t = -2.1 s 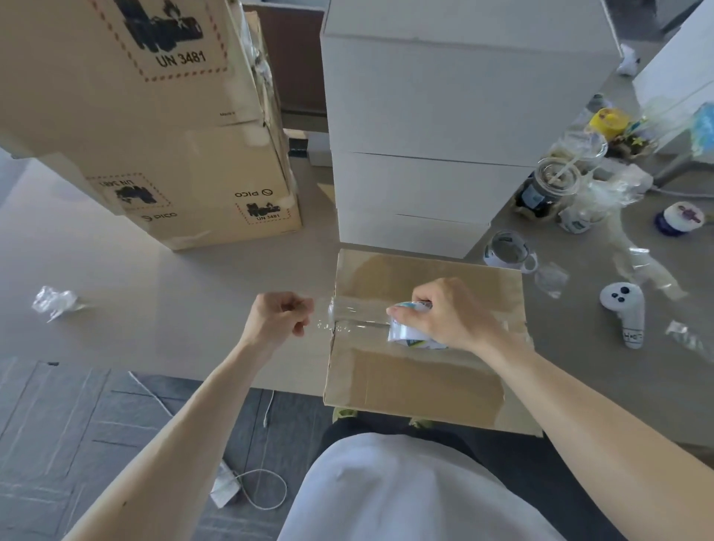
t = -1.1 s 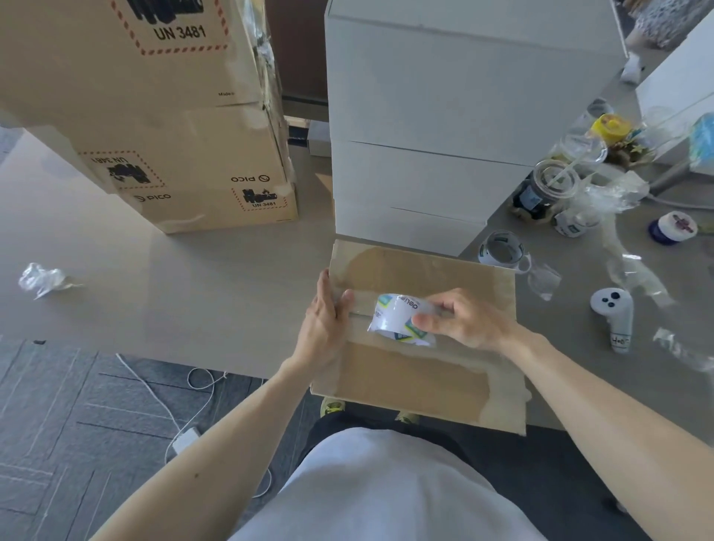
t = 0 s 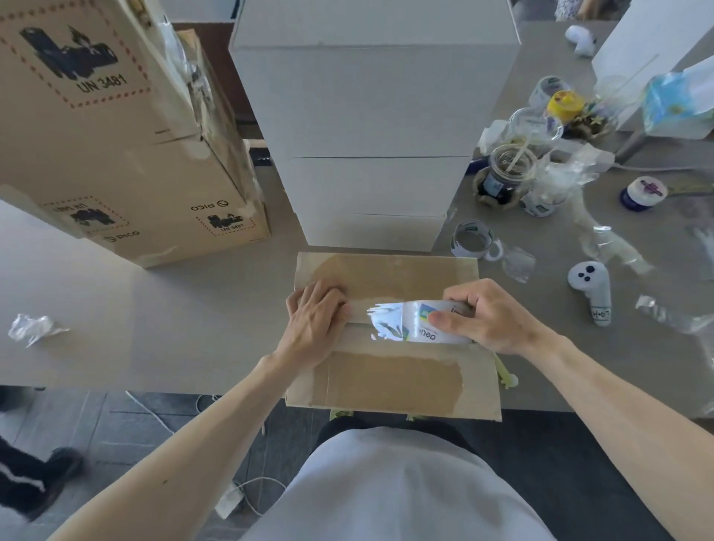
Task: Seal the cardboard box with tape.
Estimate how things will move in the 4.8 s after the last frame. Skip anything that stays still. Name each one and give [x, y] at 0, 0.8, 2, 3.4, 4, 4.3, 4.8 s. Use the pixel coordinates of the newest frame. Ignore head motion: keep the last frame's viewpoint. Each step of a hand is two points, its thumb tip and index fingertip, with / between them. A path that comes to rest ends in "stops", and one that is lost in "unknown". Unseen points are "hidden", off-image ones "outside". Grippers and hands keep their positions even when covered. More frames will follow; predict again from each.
brown cardboard box with taped seam: [390, 335] [392, 333] [365, 328] [332, 333] [337, 357] stops
roll of clear packing tape: [433, 321] [469, 327] [501, 338] [466, 340] [460, 340] [477, 336] [491, 333]
yellow utility knife: [504, 373] [504, 373] [504, 373] [502, 352] [557, 382] [526, 375] [478, 345]
left hand: [344, 301]/[340, 312] [345, 304]/[346, 274] [372, 307]/[363, 274] [430, 289]/[432, 276] [471, 341]/[447, 331] [460, 335]/[460, 323] [465, 335]/[469, 325]
right hand: [428, 315]/[472, 322] [461, 317]/[508, 325] [468, 322]/[517, 324] [500, 355]/[508, 362] [551, 377]/[528, 397] [521, 372]/[507, 389] [474, 353]/[485, 373]

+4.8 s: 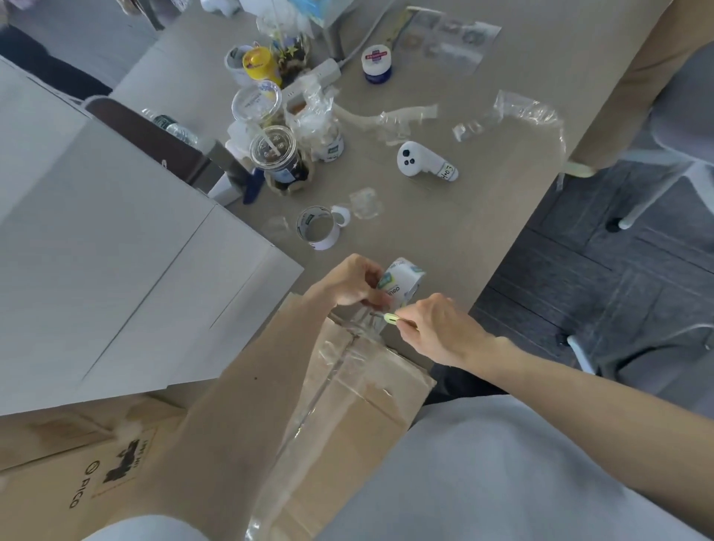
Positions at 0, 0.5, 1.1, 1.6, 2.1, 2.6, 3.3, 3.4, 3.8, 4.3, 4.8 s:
brown cardboard box with taped seam: [335, 418] [335, 418] [335, 418] [335, 418] [335, 418] [335, 418] [319, 419] [316, 412] [324, 402] [326, 392] [326, 390]
roll of clear packing tape: [398, 283] [400, 280] [384, 242] [439, 238] [460, 229] [449, 235] stops
yellow utility knife: [393, 319] [380, 319] [410, 291] [421, 292] stops
left hand: [387, 305]/[381, 296] [383, 307]/[381, 296] [378, 266]/[376, 258] [418, 264]/[420, 242] [419, 251]/[413, 234] [410, 253]/[391, 242] [301, 320]/[286, 302] [293, 353]/[266, 333] [280, 402]/[250, 378] [265, 421]/[238, 394] [276, 467]/[217, 452]
right hand: [400, 320]/[421, 328] [386, 317]/[396, 324] [419, 295]/[418, 291] [445, 251]/[443, 221] [474, 232]/[461, 215] [465, 245]/[444, 221] [331, 329]/[307, 292] [323, 360]/[301, 310] [314, 373]/[311, 296] [308, 357]/[313, 290] [327, 406]/[293, 345]

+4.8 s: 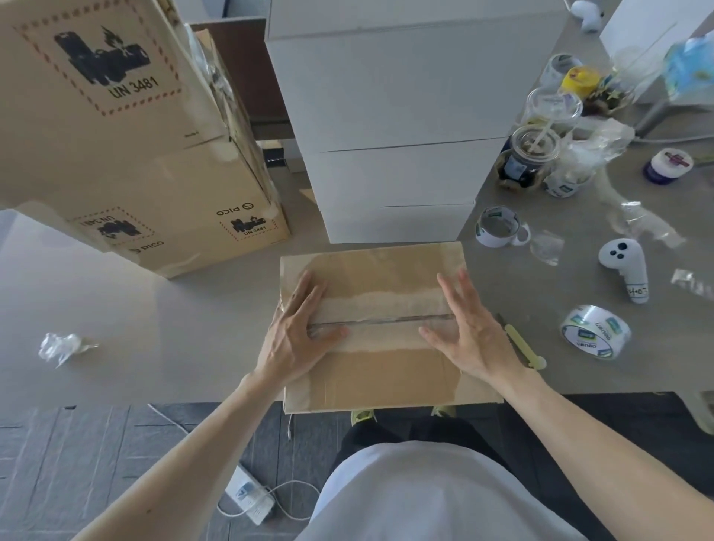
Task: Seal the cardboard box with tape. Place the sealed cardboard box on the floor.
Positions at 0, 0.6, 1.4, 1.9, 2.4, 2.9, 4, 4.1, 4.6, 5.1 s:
brown cardboard box with taped seam: [382, 327] [379, 329] [132, 432] outside outside outside outside outside [61, 257] [95, 256]
left hand: [346, 326]/[320, 277] [347, 339]/[309, 290] [39, 530]/outside outside outside outside outside outside [29, 250]/[36, 232] [70, 255]/[71, 236]
right hand: [421, 329]/[440, 271] [417, 334]/[427, 273] [117, 447]/[83, 368] outside outside outside outside outside [63, 258]/[82, 237] [101, 261]/[116, 241]

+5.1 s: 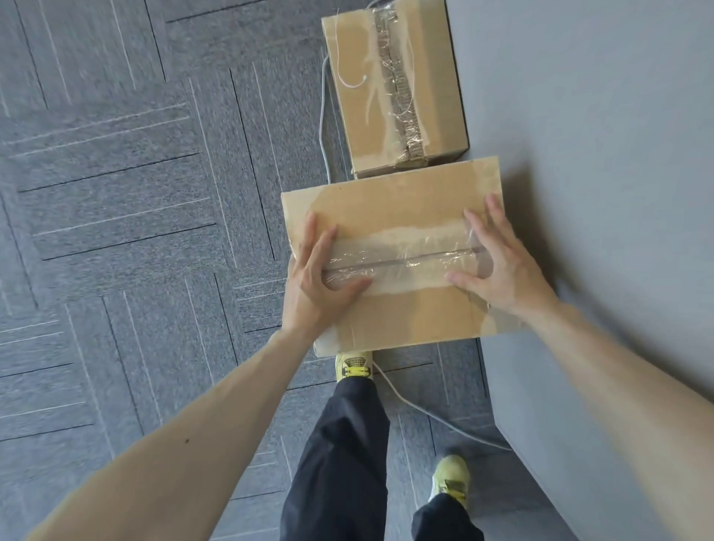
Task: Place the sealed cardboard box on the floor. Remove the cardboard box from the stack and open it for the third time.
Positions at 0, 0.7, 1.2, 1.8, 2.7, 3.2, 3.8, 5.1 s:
left hand: [372, 277]/[333, 220] [365, 271]/[341, 216] [442, 320]/[400, 185] unknown
right hand: [449, 276]/[467, 212] [438, 263]/[452, 214] [570, 344]/[602, 212] unknown

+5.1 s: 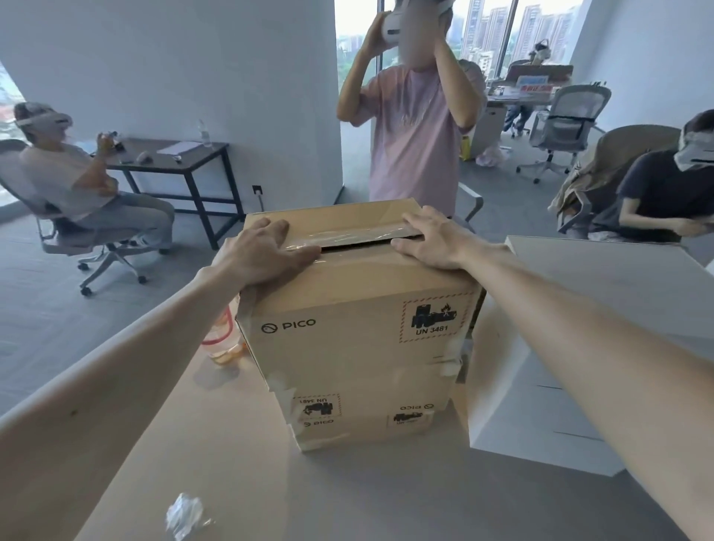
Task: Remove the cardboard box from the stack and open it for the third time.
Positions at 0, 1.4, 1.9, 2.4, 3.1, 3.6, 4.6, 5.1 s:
brown PICO cardboard box with loose flaps: [357, 284] [446, 529] outside outside outside [469, 529] outside outside
left hand: [322, 246]/[286, 228] outside/[374, 499] outside/[452, 505] outside/[418, 502] [457, 500]/[431, 476] [406, 432]/[404, 427] outside/[452, 467] outside/[456, 462]
right hand: [392, 241]/[405, 211] outside/[549, 488] outside/[589, 529] outside/[535, 503] outside outside outside outside/[500, 535]

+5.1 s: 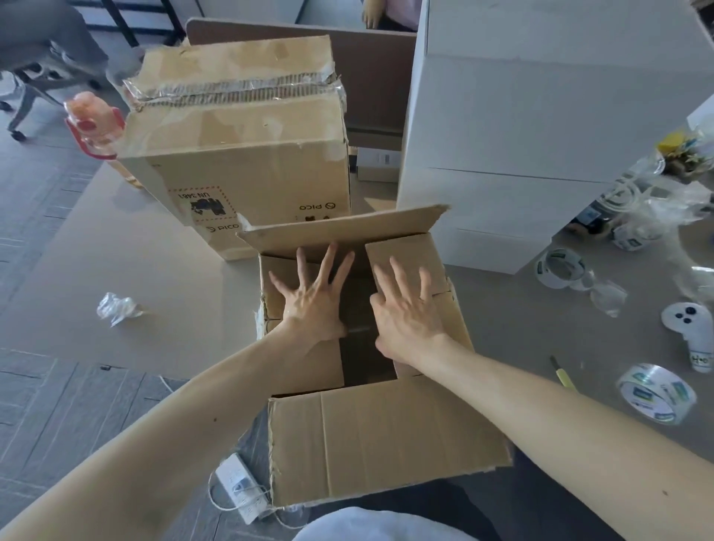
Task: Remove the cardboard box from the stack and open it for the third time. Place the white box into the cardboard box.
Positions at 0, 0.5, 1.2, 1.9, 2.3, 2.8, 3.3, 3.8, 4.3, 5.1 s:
brown PICO cardboard box with loose flaps: [363, 351] [364, 338] [358, 334] [349, 330] [352, 326] [362, 339] [369, 368] [310, 357] [319, 327] [319, 327]
left hand: [353, 331]/[348, 251] [287, 288]/[325, 225] [245, 327]/[279, 234] [255, 198]/[272, 184] [265, 228]/[267, 177] [297, 265]/[291, 211] [305, 317]/[299, 282] [214, 301]/[220, 288] [273, 184]/[280, 173] [514, 11]/outside
right hand: [385, 330]/[379, 305] [510, 284]/[489, 257] [425, 300]/[425, 276] [272, 275]/[280, 252] [249, 361]/[253, 299] [367, 443]/[361, 391] [399, 476]/[387, 444] [327, 441]/[333, 407] [377, 249]/[387, 247] [612, 25]/outside

